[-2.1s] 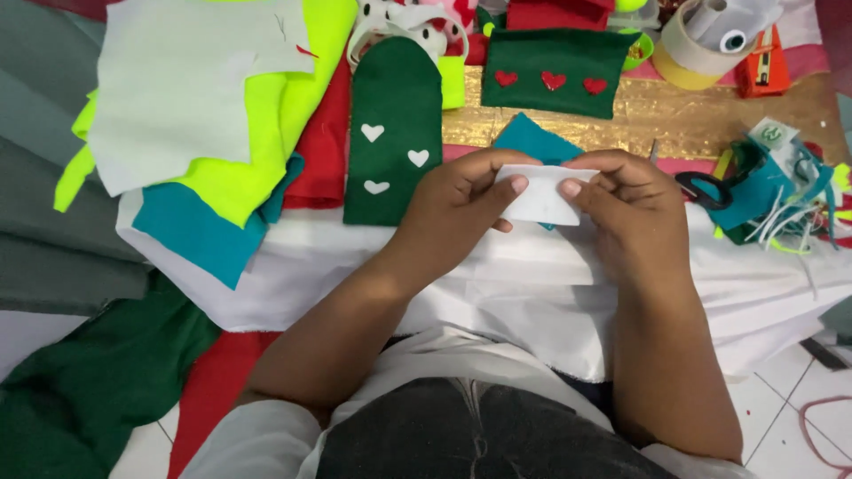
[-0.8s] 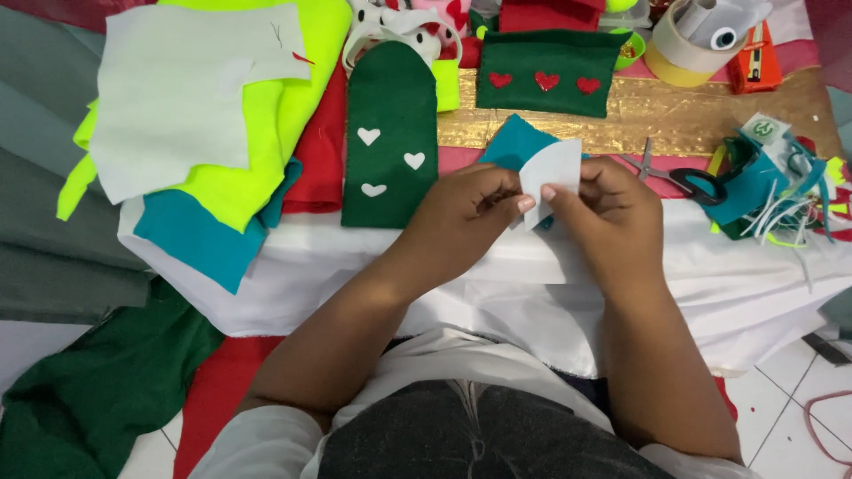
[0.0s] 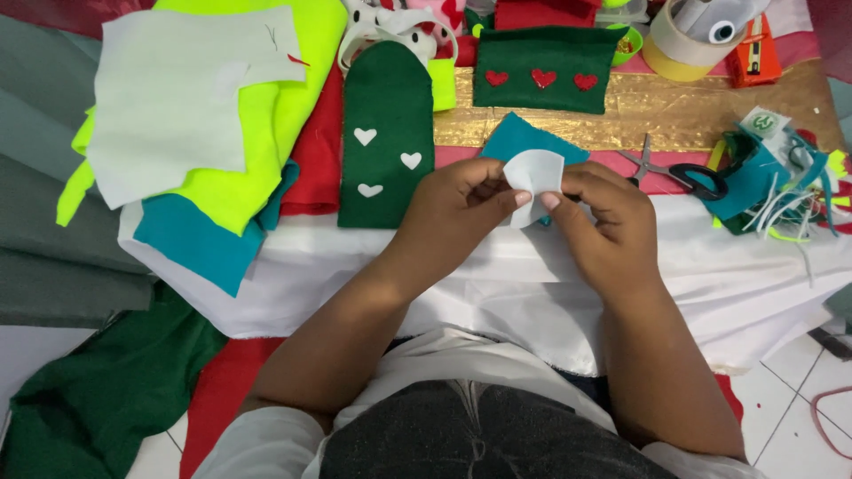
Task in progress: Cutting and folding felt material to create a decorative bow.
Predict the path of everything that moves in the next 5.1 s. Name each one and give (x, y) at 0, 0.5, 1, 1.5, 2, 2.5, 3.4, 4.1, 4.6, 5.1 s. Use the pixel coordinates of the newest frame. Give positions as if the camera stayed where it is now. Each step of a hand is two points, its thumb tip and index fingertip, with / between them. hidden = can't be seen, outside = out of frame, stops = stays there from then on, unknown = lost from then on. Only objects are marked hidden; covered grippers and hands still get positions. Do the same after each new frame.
right hand: (548, 191)/(539, 195) (551, 190)/(557, 190) (536, 193)/(537, 195) (545, 191)/(544, 194) (537, 201)/(545, 177) (541, 196)/(546, 197) (532, 199)/(539, 198) (543, 197)/(550, 196) (542, 193)/(545, 188) (550, 186)/(550, 186)

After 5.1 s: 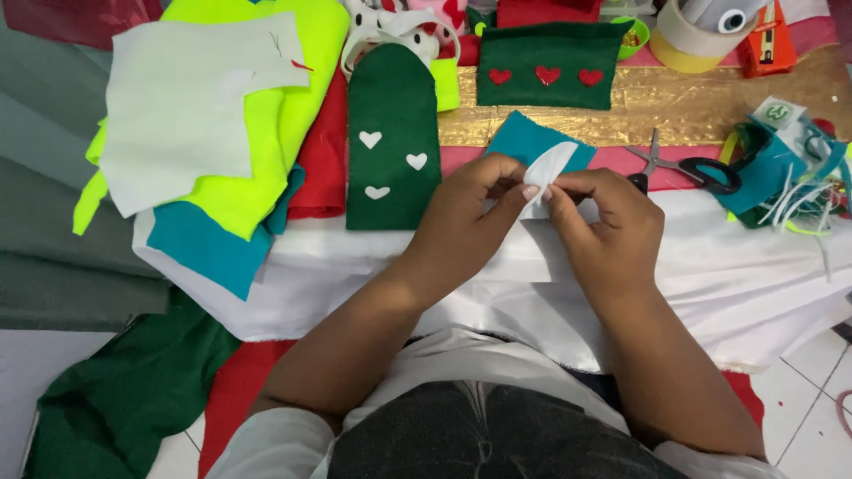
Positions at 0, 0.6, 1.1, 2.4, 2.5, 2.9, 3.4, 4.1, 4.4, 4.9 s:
small white felt piece: (545, 178) (545, 174) (544, 182) (537, 196) (534, 201) (522, 202) (516, 205) (527, 235) (536, 221) (550, 220)
left hand: (531, 184)/(531, 186) (534, 186)/(527, 187) (528, 191)/(534, 185) (513, 186)/(542, 175) (513, 176)/(540, 165) (535, 209)/(531, 201) (533, 217)/(525, 209) (537, 249)/(541, 234) (523, 233)/(522, 224) (531, 229)/(527, 222)
right hand: (554, 184)/(554, 184) (537, 188)/(545, 179) (544, 190)/(551, 185) (577, 183)/(573, 201) (585, 186)/(578, 211) (535, 194)/(549, 194) (532, 197)/(548, 202) (544, 232)/(564, 234) (549, 243)/(554, 192) (578, 211)/(595, 148)

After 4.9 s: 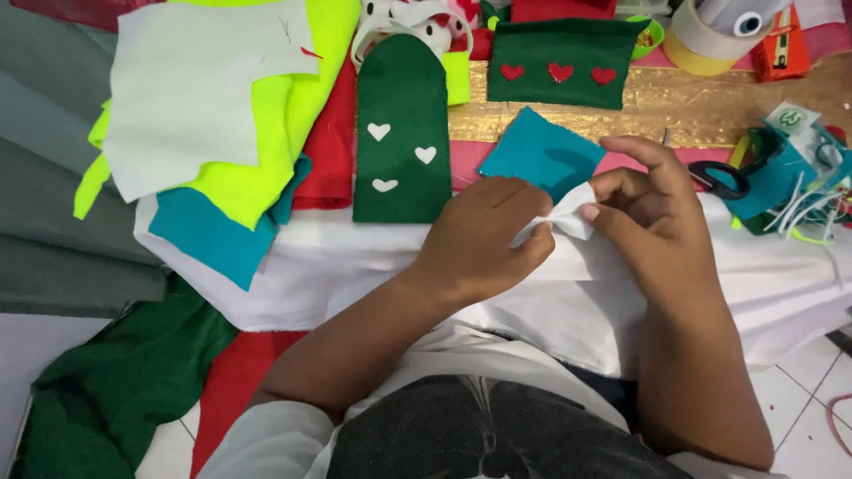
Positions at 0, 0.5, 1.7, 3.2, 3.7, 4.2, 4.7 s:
left hand: (541, 225)/(537, 219) (538, 227)/(538, 219) (534, 233)/(534, 224) (549, 248)/(555, 214) (555, 253)/(562, 206) (551, 250)/(560, 216) (554, 233)/(560, 216)
right hand: (588, 209)/(608, 146) (622, 201)/(645, 156) (582, 224)/(582, 215) (571, 223)/(566, 214) (569, 225)/(569, 219) (571, 228)/(570, 221) (576, 225)/(579, 215)

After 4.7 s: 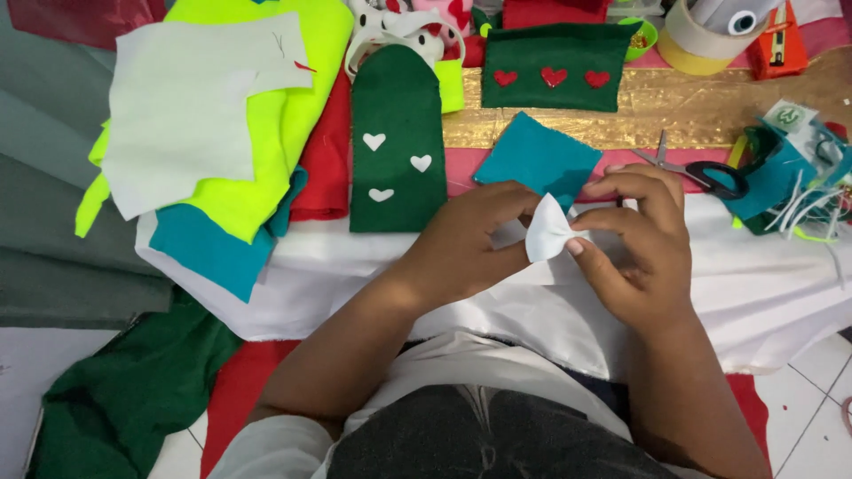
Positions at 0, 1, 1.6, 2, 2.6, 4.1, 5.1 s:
left hand: (549, 242)/(555, 224) (544, 236)/(535, 229) (547, 240)/(544, 230) (547, 242)/(547, 229) (551, 243)/(550, 228) (539, 240)/(548, 230) (541, 241)/(544, 231)
right hand: (571, 233)/(574, 222) (551, 245)/(570, 227) (560, 242)/(567, 231) (556, 242)/(569, 230) (559, 245)/(573, 231) (560, 245)/(568, 236) (564, 233)/(568, 228)

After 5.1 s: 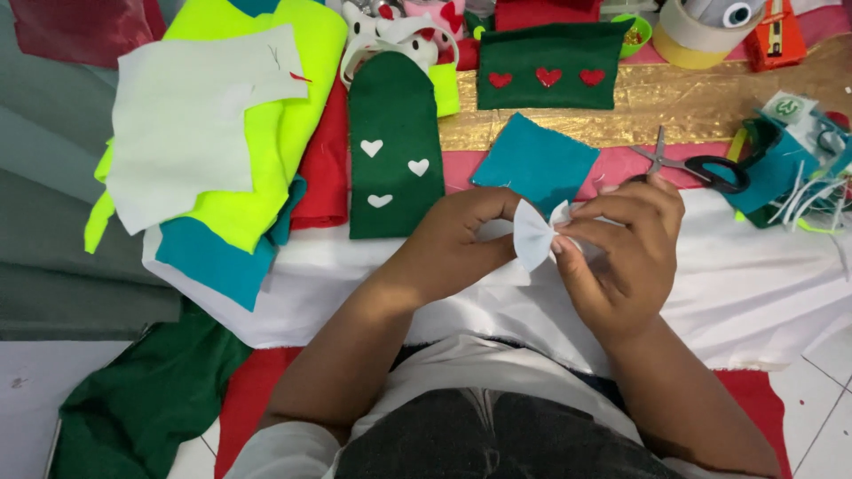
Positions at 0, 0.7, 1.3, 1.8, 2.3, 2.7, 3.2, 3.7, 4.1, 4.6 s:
small white felt piece: (541, 233) (534, 223) (533, 224) (537, 233) (537, 227) (539, 228) (556, 219) (550, 222) stops
right hand: (560, 234)/(564, 229) (536, 236)/(563, 216) (537, 237)/(553, 227) (548, 238)/(565, 235) (553, 232)/(562, 229) (550, 229)/(557, 222) (561, 227)/(564, 220) stops

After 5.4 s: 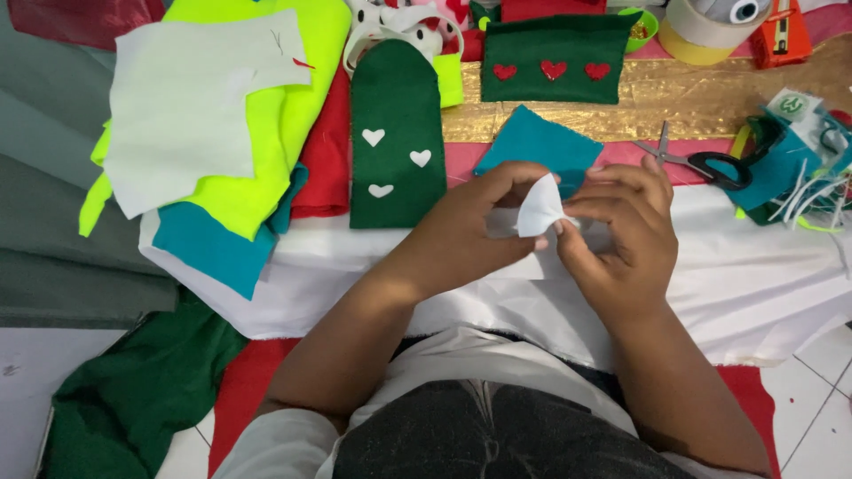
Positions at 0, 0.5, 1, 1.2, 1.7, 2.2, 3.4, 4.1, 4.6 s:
small white felt piece: (546, 210) (529, 222) (532, 230) (537, 230) (534, 232) (532, 228) (542, 216) (565, 213) (533, 210)
left hand: (547, 240)/(554, 186) (518, 197)/(535, 159) (538, 241)/(562, 200) (550, 242)/(558, 206) (536, 240)/(539, 224) (542, 236)/(544, 215) (524, 227)/(523, 223) (521, 206)/(574, 192) (517, 220)/(553, 184)
right hand: (556, 216)/(566, 215) (557, 212)/(554, 216) (553, 212)/(566, 217) (559, 219)/(565, 222) (550, 229)/(569, 226) (549, 220)/(566, 220) (666, 178)/(659, 196) (757, 77)/(766, 74) (718, 8)/outside

